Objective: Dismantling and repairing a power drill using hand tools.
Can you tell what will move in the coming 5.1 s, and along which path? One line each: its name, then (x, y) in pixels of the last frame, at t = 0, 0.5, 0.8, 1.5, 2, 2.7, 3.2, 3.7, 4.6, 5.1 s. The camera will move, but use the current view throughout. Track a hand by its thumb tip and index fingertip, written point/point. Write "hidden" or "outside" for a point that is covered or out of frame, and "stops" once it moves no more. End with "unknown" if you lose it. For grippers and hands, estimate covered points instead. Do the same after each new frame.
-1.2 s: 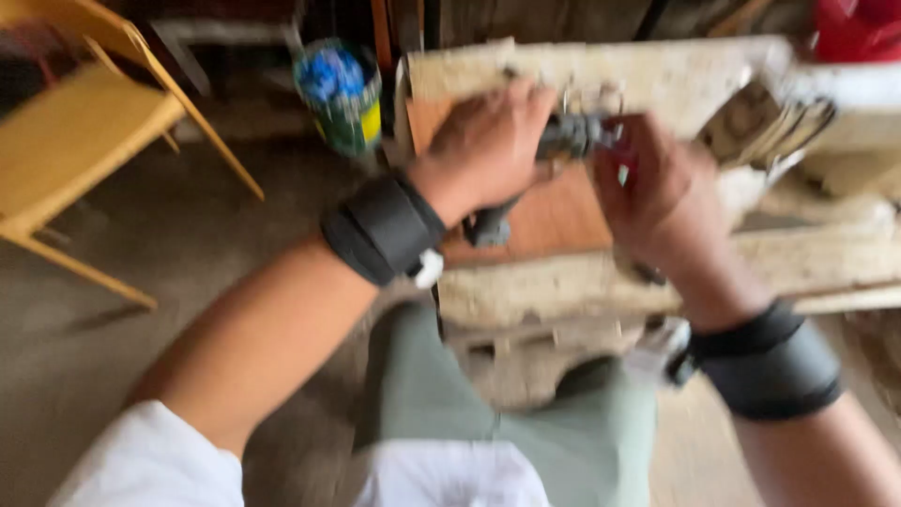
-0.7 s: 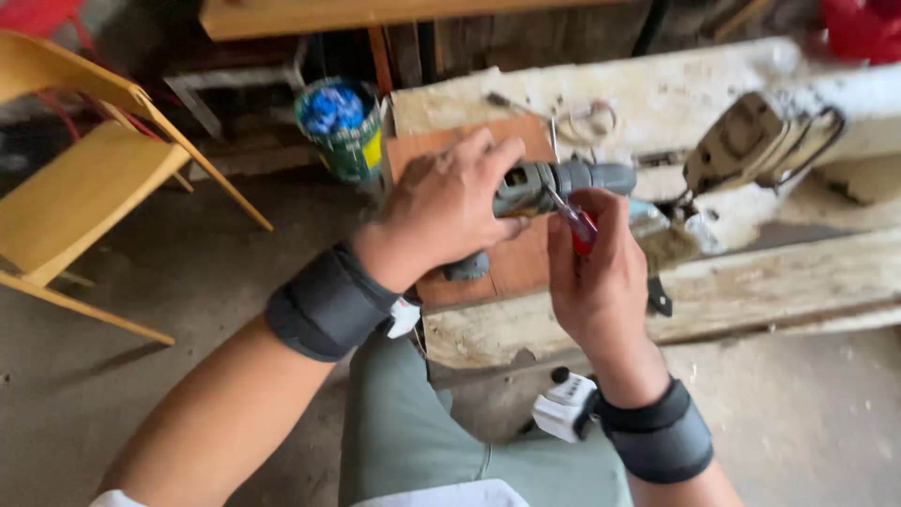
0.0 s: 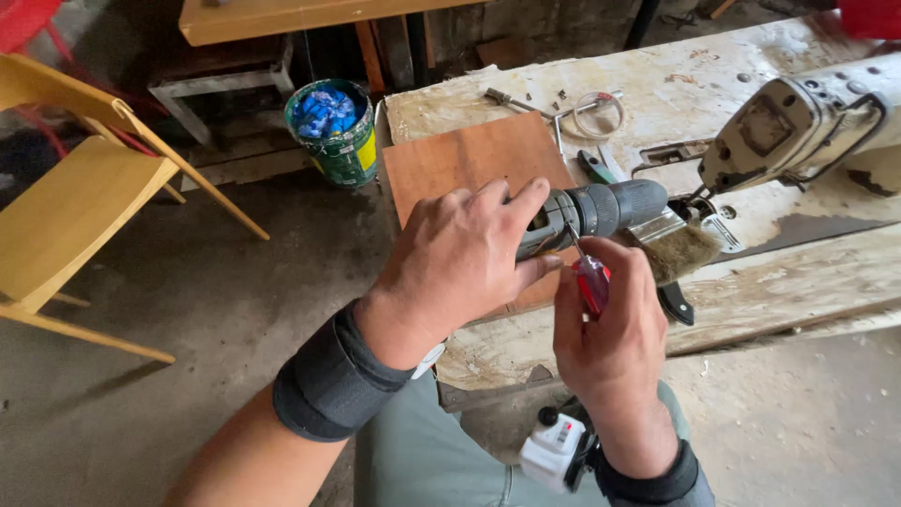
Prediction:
grey power drill: (552, 221) (564, 230) (570, 230) (571, 237) (557, 246) (558, 236) (560, 253) (551, 255) (557, 259) (568, 262)
red-handled screwdriver: (590, 277) (604, 285) (606, 290) (606, 294) (611, 295) (605, 292) (604, 310) (603, 305) (597, 312) (614, 309)
left hand: (560, 265)/(539, 183) (558, 274)/(551, 191) (562, 276)/(554, 193) (558, 280)/(558, 199) (546, 282)/(564, 196) (551, 276)/(555, 188) (540, 297)/(553, 203) (543, 298)/(544, 205) (549, 305)/(550, 210) (547, 310)/(558, 218)
right hand: (570, 266)/(589, 241) (587, 268)/(599, 248) (586, 283)/(611, 259) (585, 291)/(614, 270) (590, 285)/(610, 264) (585, 282)/(607, 256) (579, 300)/(599, 282) (584, 303)/(607, 272) (576, 306)/(598, 277) (602, 302)/(598, 288)

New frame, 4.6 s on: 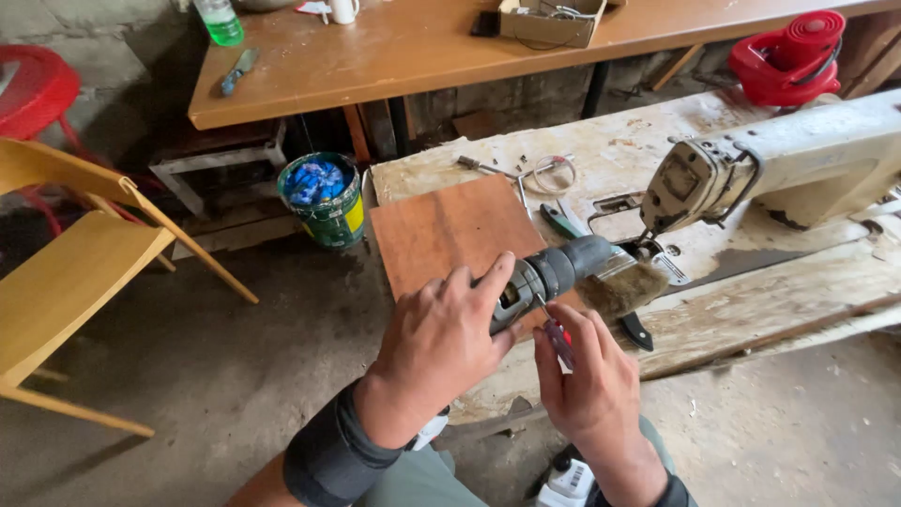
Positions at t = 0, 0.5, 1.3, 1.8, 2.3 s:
red-handled screwdriver: (556, 335) (573, 334) (577, 333) (561, 330) (563, 320)
right hand: (539, 331)/(554, 304) (562, 328)/(558, 317) (568, 326)/(565, 312) (545, 324)/(557, 299) (543, 321)/(567, 296)

